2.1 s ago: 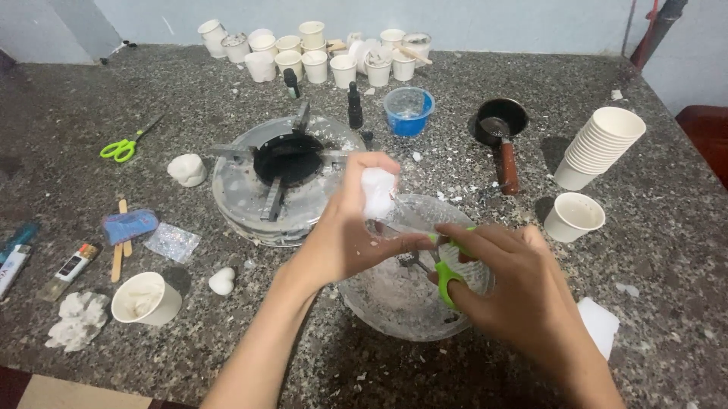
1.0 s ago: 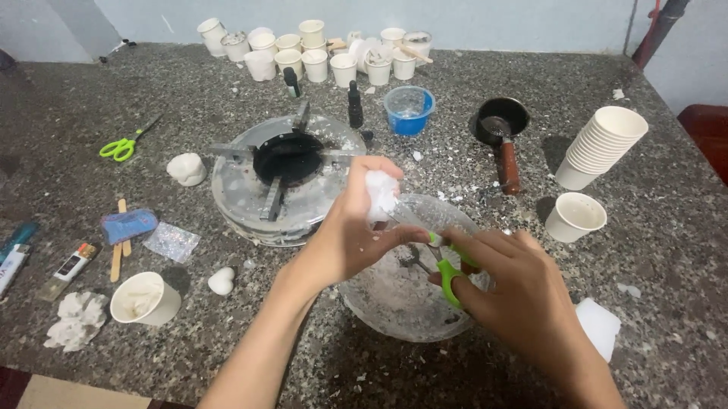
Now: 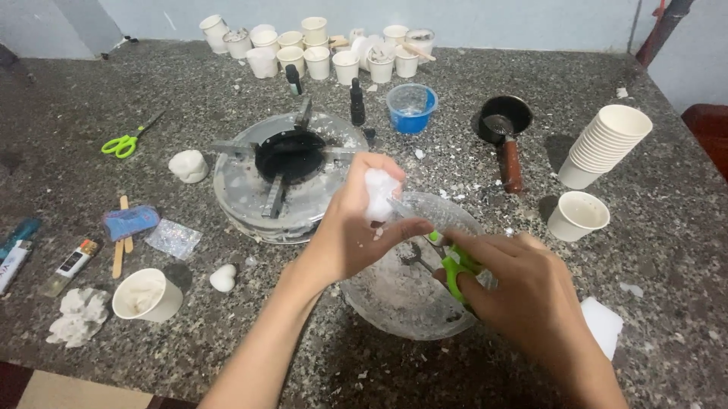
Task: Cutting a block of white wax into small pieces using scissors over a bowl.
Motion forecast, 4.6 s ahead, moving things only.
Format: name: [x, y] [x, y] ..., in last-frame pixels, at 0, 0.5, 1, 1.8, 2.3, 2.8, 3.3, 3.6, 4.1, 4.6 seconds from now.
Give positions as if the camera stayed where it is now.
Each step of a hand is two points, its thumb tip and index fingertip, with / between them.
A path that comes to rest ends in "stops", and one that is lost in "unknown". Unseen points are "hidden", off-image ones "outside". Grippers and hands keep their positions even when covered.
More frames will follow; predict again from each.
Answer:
left hand: [430, 229]/[401, 179] [431, 235]/[402, 178] [428, 233]/[401, 176] [426, 233]/[400, 176] [435, 243]/[401, 174] [427, 237]/[403, 180] [426, 233]/[403, 181] [429, 233]/[401, 175] [434, 236]/[403, 176] [428, 232]/[402, 178]
right hand: [455, 271]/[445, 236] [444, 276]/[441, 233] [449, 272]/[444, 232] [448, 280]/[437, 240] [445, 278]/[444, 232] [451, 271]/[442, 232] [449, 276]/[443, 238] [446, 274]/[442, 238] [456, 273]/[450, 215] [451, 282]/[446, 234]

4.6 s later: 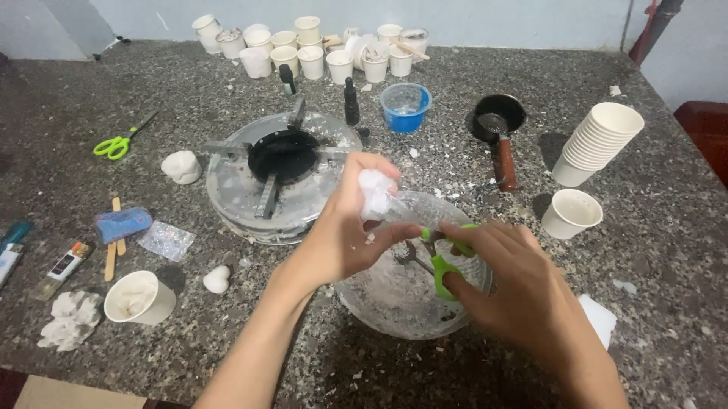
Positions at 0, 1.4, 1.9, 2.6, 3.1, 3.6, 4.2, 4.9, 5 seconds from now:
white wax block: [375, 193] [372, 188] [369, 186] [370, 183] [365, 181] stops
left hand: [421, 231]/[395, 177] [427, 245]/[391, 164] [419, 239]/[387, 166] [426, 231]/[385, 162] [425, 247]/[380, 159] [416, 236]/[378, 163] stops
right hand: [445, 281]/[440, 233] [440, 282]/[438, 232] [441, 278]/[439, 227] [457, 266]/[442, 228] [441, 279]/[440, 229] [444, 280]/[434, 232] [456, 269]/[443, 226] [460, 263]/[444, 225] [460, 263]/[446, 223]

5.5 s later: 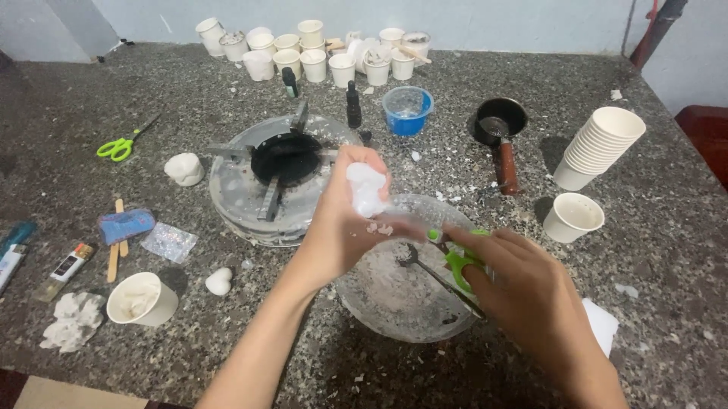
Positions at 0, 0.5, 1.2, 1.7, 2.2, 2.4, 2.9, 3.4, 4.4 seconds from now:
white wax block: [366, 189] [363, 183] [377, 187] [374, 163] [378, 126] [386, 120] [374, 144] [368, 171] [367, 156]
green-handled scissors: [439, 242] [436, 239] [434, 245] [423, 232] [431, 211] [429, 209] [432, 176] [426, 192] [435, 214]
left hand: [399, 200]/[386, 173] [425, 234]/[382, 164] [425, 230]/[401, 167] [410, 201]/[404, 150] [375, 121]/[414, 137] [375, 111]/[420, 129] [386, 150]/[398, 134] [386, 173]/[397, 156] [374, 156]/[389, 138]
right hand: [461, 266]/[450, 226] [458, 270]/[444, 227] [448, 278]/[440, 231] [436, 261]/[427, 229] [434, 239]/[438, 203] [437, 235]/[436, 200] [453, 213]/[437, 167] [435, 216]/[435, 189] [449, 244]/[439, 203]

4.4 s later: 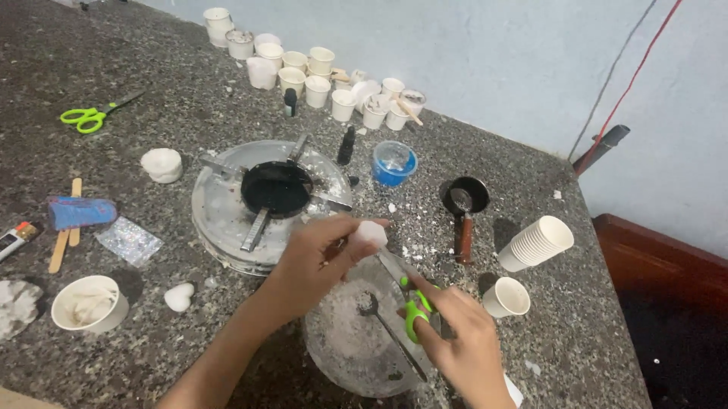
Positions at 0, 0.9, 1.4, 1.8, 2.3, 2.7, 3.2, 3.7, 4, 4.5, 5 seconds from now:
white wax block: [367, 237] [366, 232] [374, 245] [371, 246] [378, 250] [376, 240] [379, 242] [375, 240] [374, 241] [380, 243] [373, 243]
left hand: [375, 244]/[387, 224] [370, 238]/[378, 219] [377, 249]/[387, 237] [377, 247]/[369, 265] [383, 258]/[384, 258] [378, 250]/[393, 230] [380, 263]/[391, 226] [379, 266]/[388, 224] [379, 267]/[388, 223] [386, 268]/[391, 223] [381, 265]/[386, 229]
right hand: [411, 315]/[410, 279] [417, 316]/[418, 284] [422, 317]/[419, 283] [420, 315]/[420, 283] [419, 321]/[419, 287] [422, 324]/[419, 287] [420, 328]/[418, 284] [415, 327]/[420, 286] [422, 324]/[419, 285] [415, 327]/[416, 283] [408, 322]/[408, 284]

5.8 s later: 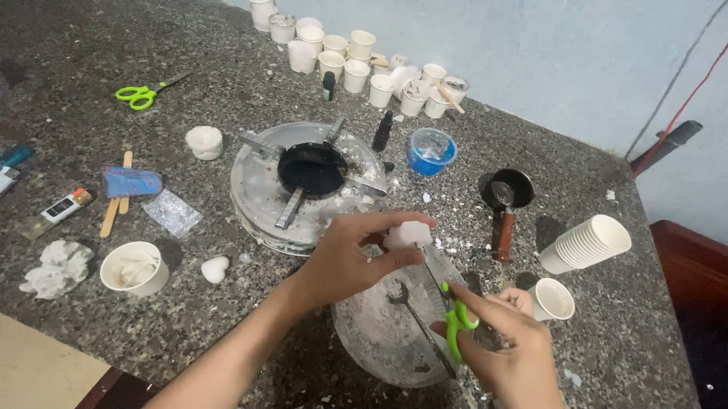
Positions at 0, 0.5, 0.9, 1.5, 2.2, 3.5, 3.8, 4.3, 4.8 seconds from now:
white wax block: [408, 235] [415, 230] [418, 234] [413, 226] [406, 218] [405, 217] [404, 214] [411, 234] [406, 232]
left hand: [422, 260]/[432, 225] [410, 237]/[429, 215] [414, 244]/[427, 221] [408, 235]/[419, 215] [401, 226]/[420, 204] [405, 223]/[411, 206] [402, 221]/[410, 202] [416, 246]/[427, 231] [414, 244]/[431, 227]
right hand: [454, 330]/[452, 286] [446, 329]/[447, 288] [449, 324]/[448, 280] [450, 326]/[448, 282] [451, 321]/[449, 281] [450, 319]/[454, 280] [454, 317]/[462, 274] [453, 316]/[452, 282] [451, 319]/[450, 287]

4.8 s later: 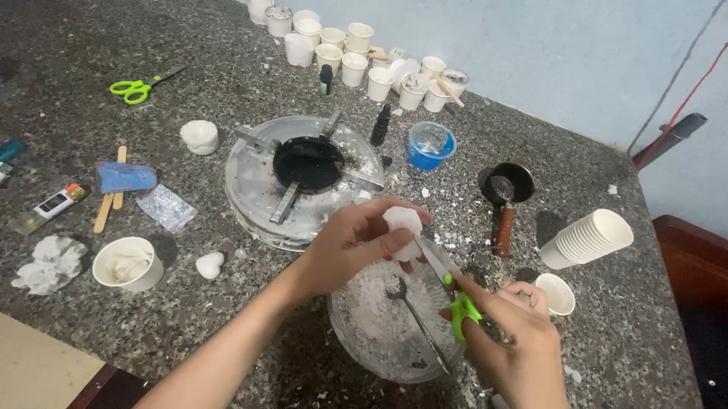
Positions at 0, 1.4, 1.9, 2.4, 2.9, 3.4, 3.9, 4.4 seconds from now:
white wax block: [403, 227] [404, 232] [403, 233] [384, 211] [387, 220] [382, 228] [361, 226] [341, 220]
green-handled scissors: [448, 283] [447, 283] [447, 284] [473, 279] [482, 295] [451, 286] [435, 293] [428, 285]
left hand: [411, 239]/[429, 221] [415, 247]/[434, 228] [415, 245]/[436, 227] [396, 211]/[413, 208] [400, 220]/[405, 223] [412, 242]/[410, 240] [415, 246]/[391, 227] [398, 233]/[369, 221]
right hand: [449, 315]/[448, 283] [451, 320]/[449, 283] [451, 320]/[452, 282] [481, 320]/[481, 271] [502, 346]/[509, 298] [437, 333]/[474, 255] [426, 345]/[449, 281] [449, 331]/[446, 272]

